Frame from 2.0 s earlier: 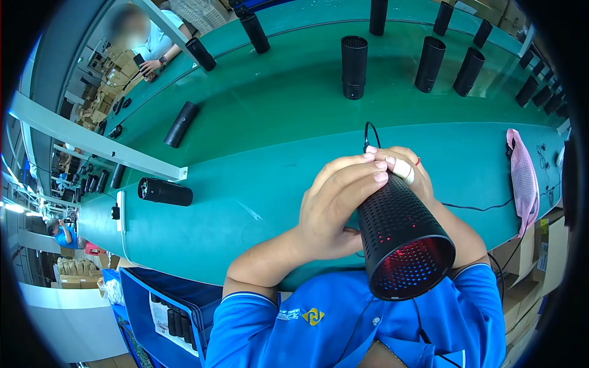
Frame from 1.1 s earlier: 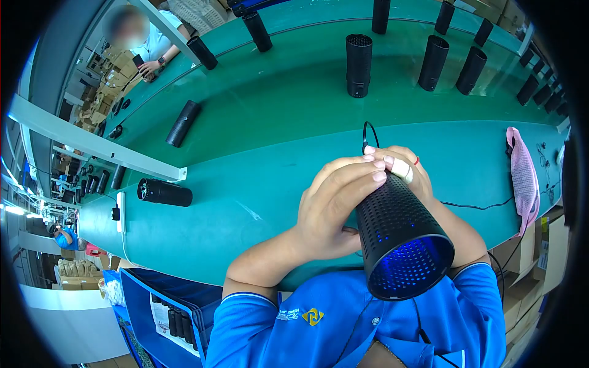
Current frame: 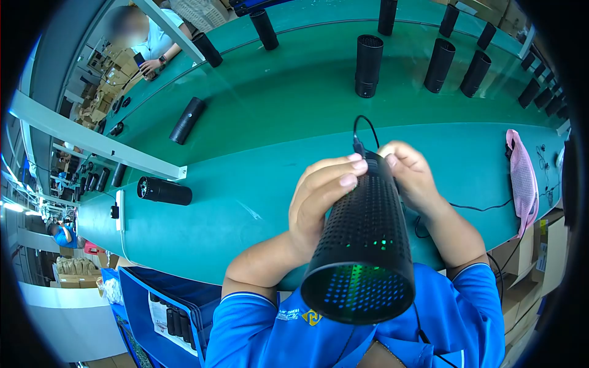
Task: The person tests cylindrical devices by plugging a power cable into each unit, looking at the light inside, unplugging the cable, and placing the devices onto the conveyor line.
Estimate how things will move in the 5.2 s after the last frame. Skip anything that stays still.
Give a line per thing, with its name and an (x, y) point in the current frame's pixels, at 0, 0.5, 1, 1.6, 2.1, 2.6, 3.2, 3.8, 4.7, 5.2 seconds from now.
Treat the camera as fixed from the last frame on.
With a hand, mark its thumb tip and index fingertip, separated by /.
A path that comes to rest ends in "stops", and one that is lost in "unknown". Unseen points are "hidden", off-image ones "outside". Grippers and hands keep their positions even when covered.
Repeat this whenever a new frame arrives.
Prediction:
black perforated cylindrical device: (363, 235) (388, 247) (397, 239) (330, 159) (323, 181) (334, 231) (291, 162) (303, 76) (309, 76) (309, 76)
black power cable: (360, 125) (384, 148) (370, 142) (377, 158) (380, 199) (405, 221) (376, 222) (383, 167) stops
left hand: (374, 214)/(359, 179) (383, 231)/(385, 194) (377, 227)/(380, 188) (366, 221)/(356, 159) (352, 222)/(336, 150) (351, 258)/(359, 198) (300, 198)/(312, 129) (316, 81)/(285, 63) outside (335, 316)/(339, 309)
right hand: (386, 169)/(376, 162) (378, 188)/(371, 181) (369, 186)/(359, 168) (363, 191)/(352, 196) (384, 195)/(379, 179) (384, 204)/(379, 192) (363, 201)/(369, 199) (385, 126)/(377, 134) (384, 129)/(378, 137) (381, 127)/(374, 134)

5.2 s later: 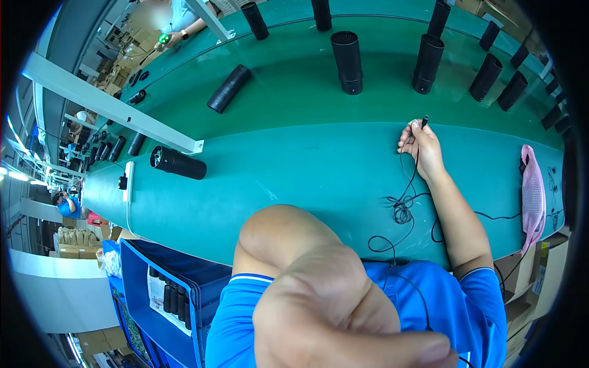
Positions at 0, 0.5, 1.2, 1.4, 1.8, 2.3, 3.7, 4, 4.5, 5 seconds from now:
black perforated cylindrical device: (229, 88) (233, 83) (300, 70) (344, 87) (340, 121) (338, 123) (318, 106) stops
black power cable: (416, 161) (414, 160) (425, 174) (430, 188) (412, 186) (406, 187) (401, 177) (400, 177) (396, 177) (360, 184)
left hand: (405, 292)/(413, 283) (244, 73)/(224, 63) (275, 94)/(314, 76) (320, 119)/(363, 89) (371, 196)/(382, 114) (378, 207)/(376, 118) (349, 180)/(357, 118) (343, 179)/(349, 122) (338, 178)/(349, 118) (342, 158)/(315, 104)
right hand: (416, 121)/(408, 126) (414, 119)/(406, 122) (415, 128)/(406, 144) (427, 169)/(418, 182) (416, 181)/(419, 192) (407, 184)/(406, 185) (385, 186)/(392, 181) (381, 186)/(390, 180) (380, 183)/(388, 180) (386, 163)/(391, 113)

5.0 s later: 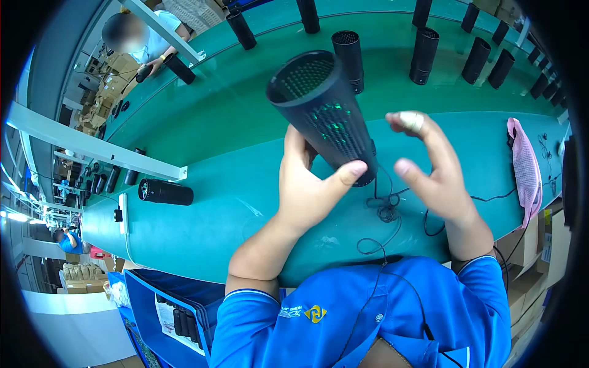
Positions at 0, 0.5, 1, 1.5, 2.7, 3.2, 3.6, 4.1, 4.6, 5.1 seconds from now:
black perforated cylindrical device: (327, 120) (392, 221) (397, 242) (393, 248) (386, 242) (383, 242) (382, 241) (385, 240) (377, 237) (369, 233)
black power cable: (376, 189) (364, 129) (366, 133) (360, 135) (354, 133) (350, 133) (345, 133) (346, 133) (340, 131) (335, 131)
left hand: (357, 166)/(322, 116) (376, 213)/(358, 157) (377, 218)/(373, 182) (373, 221)/(370, 187) unknown
right hand: (397, 165)/(396, 116) (368, 206)/(369, 152) (367, 194)/(376, 169) (363, 198)/(370, 174) (356, 197)/(365, 173) (354, 197)/(360, 170) unknown

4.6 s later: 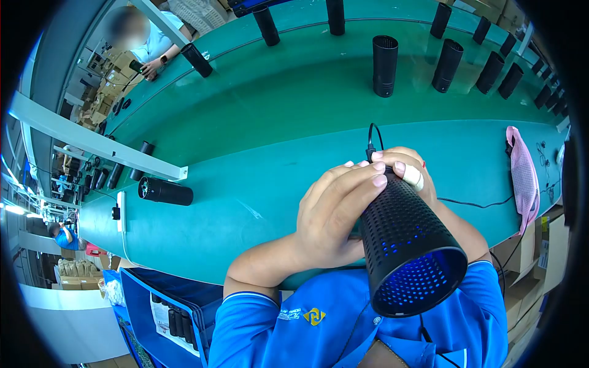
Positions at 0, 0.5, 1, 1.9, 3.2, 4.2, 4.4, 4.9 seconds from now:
black perforated cylindrical device: (407, 239) (398, 235) (386, 258) (413, 242) (279, 125) (361, 244) (362, 240) (267, 155)
black power cable: (373, 132) (367, 132) (368, 143) (377, 146) (357, 126) (404, 222) (405, 218) (386, 203)
left hand: (385, 216)/(383, 179) (380, 215)/(376, 175) (376, 227)/(373, 193) unknown
right hand: (371, 195)/(383, 165) (368, 191)/(377, 162) (376, 179)/(365, 161) (369, 189)/(353, 167) (363, 219)/(353, 210) (379, 196)/(372, 182) (377, 192)/(371, 181) (392, 191)/(394, 174)

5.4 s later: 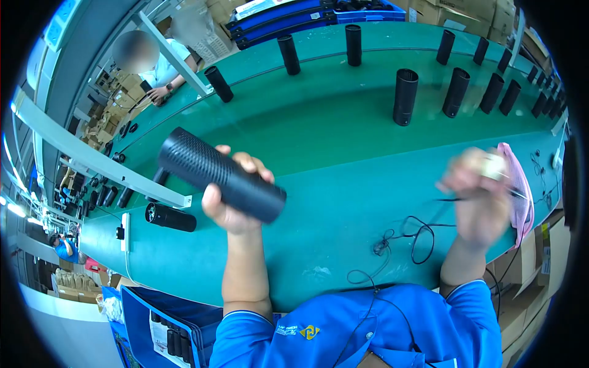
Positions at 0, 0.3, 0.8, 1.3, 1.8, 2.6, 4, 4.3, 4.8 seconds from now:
black perforated cylindrical device: (223, 175) (265, 159) (294, 147) (296, 144) (290, 147) (299, 138) (344, 107) stops
black perforated cylindrical device: (158, 182) (158, 182) (158, 182) (158, 182) (158, 182) (158, 182) (183, 170) (194, 151) (374, 172)
black power cable: (446, 202) (441, 295) (451, 320) (497, 276) (399, 219) (400, 217) (398, 203) (398, 203) (419, 213)
left hand: (219, 184)/(235, 145) (272, 159)/(261, 151) (310, 168)/(284, 149) (314, 168)/(288, 149) (310, 164)/(286, 149) (317, 159)/(292, 145) (185, 171)/(173, 166) (196, 155)/(183, 151) (276, 154)/(306, 121)

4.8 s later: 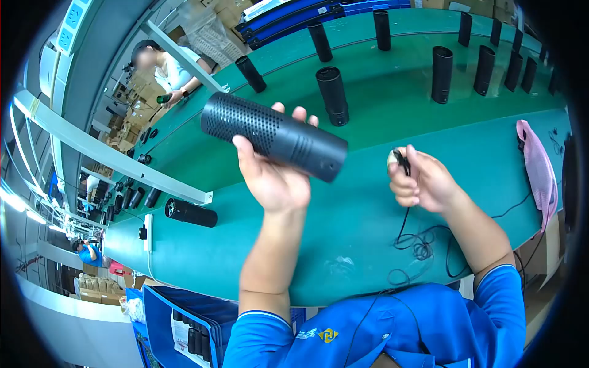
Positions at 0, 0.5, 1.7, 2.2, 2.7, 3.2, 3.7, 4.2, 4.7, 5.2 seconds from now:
black perforated cylindrical device: (274, 136) (356, 194) (334, 161) (345, 159) (343, 157) (332, 161) (336, 166) (373, 161) (414, 199) (438, 235)
black power cable: (408, 198) (437, 237) (426, 199) (427, 200) (422, 204) (413, 206) (416, 211) (417, 176) (420, 248) (414, 169)
left hand: (232, 140)/(265, 107) (351, 227)/(364, 146) (372, 208)/(361, 153) (359, 183)/(373, 161) (381, 201)/(373, 164) (367, 202)/(361, 168) (372, 209)/(371, 172) (397, 192)/(378, 153) (415, 221)/(404, 176) (415, 222)/(425, 193)
right hand: (404, 153)/(399, 165) (440, 229)/(428, 236) (422, 191)/(416, 188) (422, 213)/(405, 156) (414, 217)/(401, 171) (398, 218)/(406, 207) (403, 223)/(413, 213) (432, 171)/(432, 149) (409, 227)/(419, 176) (412, 218)/(423, 183)

